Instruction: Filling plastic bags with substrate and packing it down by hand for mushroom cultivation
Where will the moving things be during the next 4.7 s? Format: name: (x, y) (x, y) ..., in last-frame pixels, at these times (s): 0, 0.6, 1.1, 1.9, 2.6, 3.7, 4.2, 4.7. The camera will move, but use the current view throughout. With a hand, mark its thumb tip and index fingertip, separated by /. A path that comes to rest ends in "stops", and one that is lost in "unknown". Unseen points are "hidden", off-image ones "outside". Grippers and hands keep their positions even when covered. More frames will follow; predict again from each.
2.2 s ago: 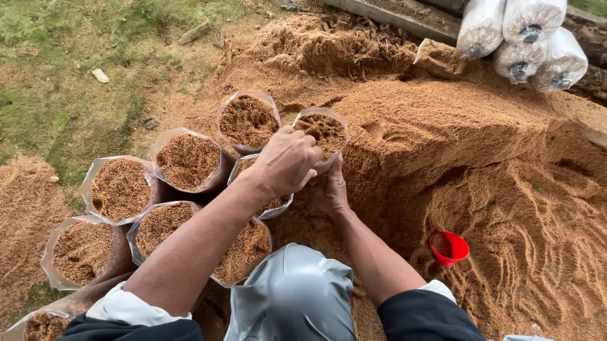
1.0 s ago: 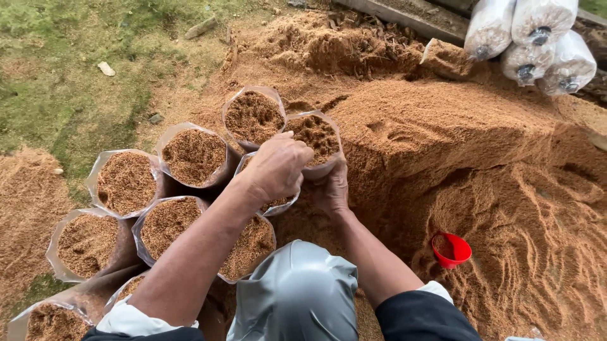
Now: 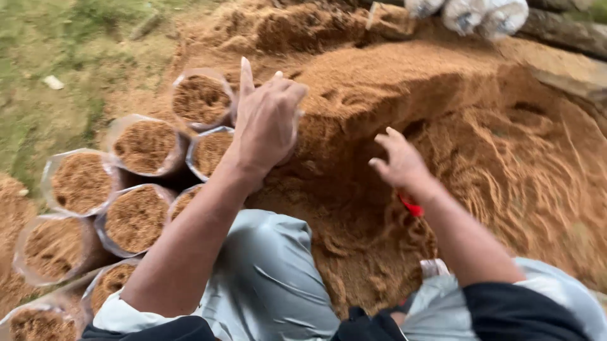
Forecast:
clear plastic bag: hidden hidden hidden hidden hidden (455, 169) (430, 197) (402, 190)
left hand: (293, 106)/(297, 105) (394, 175)/(388, 129) (397, 183)/(394, 147) (397, 188)/(391, 150) (389, 200)/(388, 162) (429, 199)/(421, 196) (415, 184)/(418, 193) (383, 183)/(379, 174)
right hand: (375, 163)/(379, 138) (554, 259)/(542, 253) (575, 295)/(568, 291) (510, 277)/(511, 275) (530, 249)/(533, 249) (473, 150)/(474, 145) (432, 201)/(437, 165) (410, 206)/(406, 185)

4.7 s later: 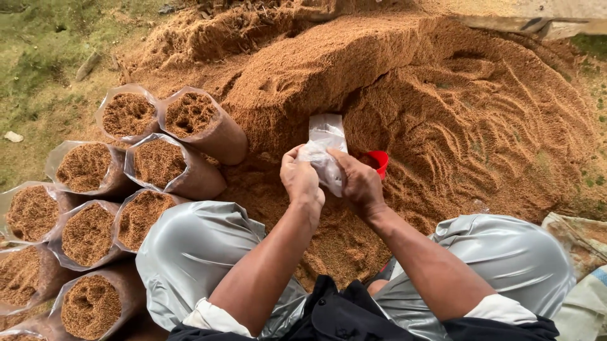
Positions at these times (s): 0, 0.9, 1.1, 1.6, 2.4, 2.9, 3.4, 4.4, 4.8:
clear plastic bag: (325, 154) (334, 175) (337, 179) (340, 173) (339, 178) (347, 188) (326, 172) (334, 179) (336, 180)
left hand: (307, 153)/(304, 146) (317, 156)/(315, 162) (324, 164)/(324, 169) (345, 168)/(323, 165) (321, 171)/(318, 172) (335, 194)/(333, 182) (318, 171)/(313, 178) (314, 182)/(317, 178) (322, 180)/(310, 176)
right hand: (334, 167)/(327, 149) (345, 159)/(337, 153) (350, 163)/(343, 151) (358, 154)/(359, 151) (357, 156)/(352, 158) (351, 164)/(349, 163) (333, 183)/(342, 178) (337, 176)/(361, 158) (358, 172)/(360, 167)

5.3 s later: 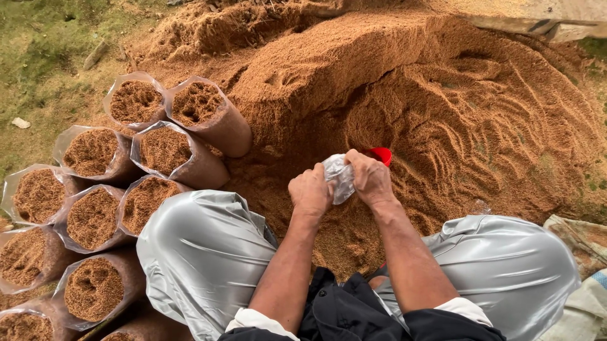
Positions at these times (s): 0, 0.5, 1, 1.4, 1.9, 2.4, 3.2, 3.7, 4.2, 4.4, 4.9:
clear plastic bag: (339, 177) (338, 173) (350, 180) (344, 173) (318, 165) (312, 149) (322, 158) (328, 155) (317, 158) (323, 154) (321, 153)
red plastic funnel scoop: (380, 156) (380, 156) (378, 159) (377, 160) (376, 162) (384, 183) (365, 161) (373, 135) (324, 146) (360, 132) (373, 140)
left hand: (330, 185)/(320, 179) (324, 175)/(310, 173) (338, 174)/(337, 172) (324, 172)/(326, 160) (306, 174)/(298, 160) (303, 165)/(291, 149) (317, 173)/(304, 153) (325, 169)/(311, 149) (323, 168)/(308, 148) (319, 169)/(304, 150) (318, 172)/(303, 152)
right hand: (349, 166)/(347, 164) (365, 169)/(360, 161) (370, 160)/(368, 152) (370, 168)/(376, 140) (381, 162)/(389, 167) (382, 182)/(396, 184) (370, 157)/(377, 161) (381, 142)/(388, 136) (330, 166)/(336, 139) (357, 143)/(380, 125) (363, 142)/(384, 144)

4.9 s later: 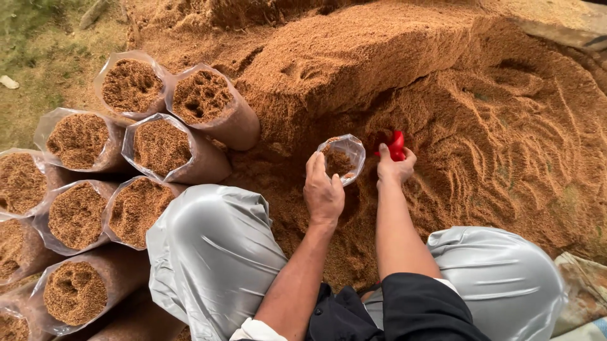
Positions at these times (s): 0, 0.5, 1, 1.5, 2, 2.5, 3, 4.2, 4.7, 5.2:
clear plastic bag: (341, 158) (343, 158) (345, 161) (348, 159) (355, 154) (355, 156) (353, 159) stops
red plastic funnel scoop: (394, 146) (394, 139) (374, 147) (407, 134) (470, 173) (422, 129) (412, 131) (409, 187) (390, 149) (403, 148)
left hand: (335, 177)/(322, 153) (337, 177)/(325, 152) (345, 175)/(331, 151) (346, 176)/(332, 151) (352, 173)/(337, 147) (352, 175)/(337, 150) (352, 176)/(338, 151) (343, 179)/(328, 153) (342, 180)/(328, 152) (345, 181)/(334, 152)
right hand: (381, 145)/(403, 149) (392, 143)/(401, 137) (373, 157)/(389, 133) (399, 147)/(426, 132) (455, 167)/(472, 179) (411, 138)/(431, 129) (410, 142)/(416, 133) (400, 185)/(422, 193) (381, 150)/(398, 153) (402, 158)/(414, 151)

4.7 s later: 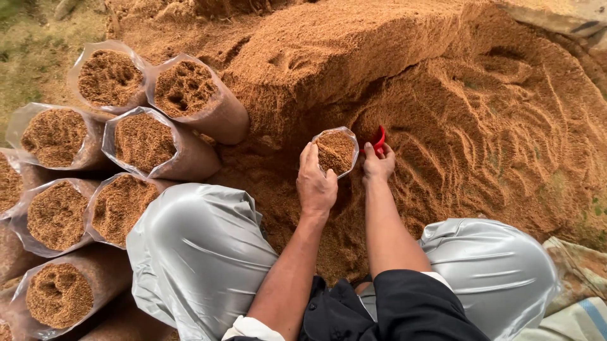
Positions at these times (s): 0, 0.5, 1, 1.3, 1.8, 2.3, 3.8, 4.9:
clear plastic bag: (335, 152) (337, 154) (327, 152) (322, 159) (332, 161) (330, 162) (342, 170) (332, 171)
red plastic funnel scoop: (378, 142) (391, 139) (338, 155) (342, 151) (379, 161) hidden (376, 166) (376, 166)
left hand: (329, 172)/(315, 144) (333, 174)/(322, 145) (330, 176)/(320, 147) (322, 177)/(310, 150) (323, 178)/(311, 152) (315, 177)/(309, 154) (324, 180)/(321, 186) (320, 193)/(311, 180)
right hand: (370, 143)/(386, 145) (390, 150)/(401, 142) (343, 170)/(346, 152) (342, 169)/(350, 149) (375, 165)/(401, 169) (360, 160)/(358, 163) (341, 193)/(331, 179) (332, 191)/(323, 177)

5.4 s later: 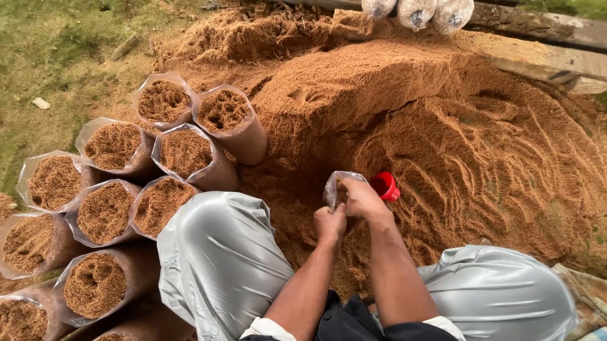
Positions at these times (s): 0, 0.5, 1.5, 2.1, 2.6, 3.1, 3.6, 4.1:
clear plastic bag: (340, 189) (349, 187) (363, 190) (369, 188) (373, 188) (371, 195) stops
left hand: (344, 208)/(341, 220) (344, 211)/(346, 216) (328, 187)/(336, 192) (347, 185)/(343, 183) (349, 190)/(346, 185) (317, 183)/(341, 175) (336, 182)/(344, 177) (336, 182)/(345, 180)
right hand: (342, 209)/(338, 189) (351, 200)/(349, 202) (375, 176)/(370, 185) (354, 216)/(363, 196) (362, 199)/(364, 202) (364, 192)/(354, 194) (361, 191)/(359, 188) (358, 204)/(361, 194)

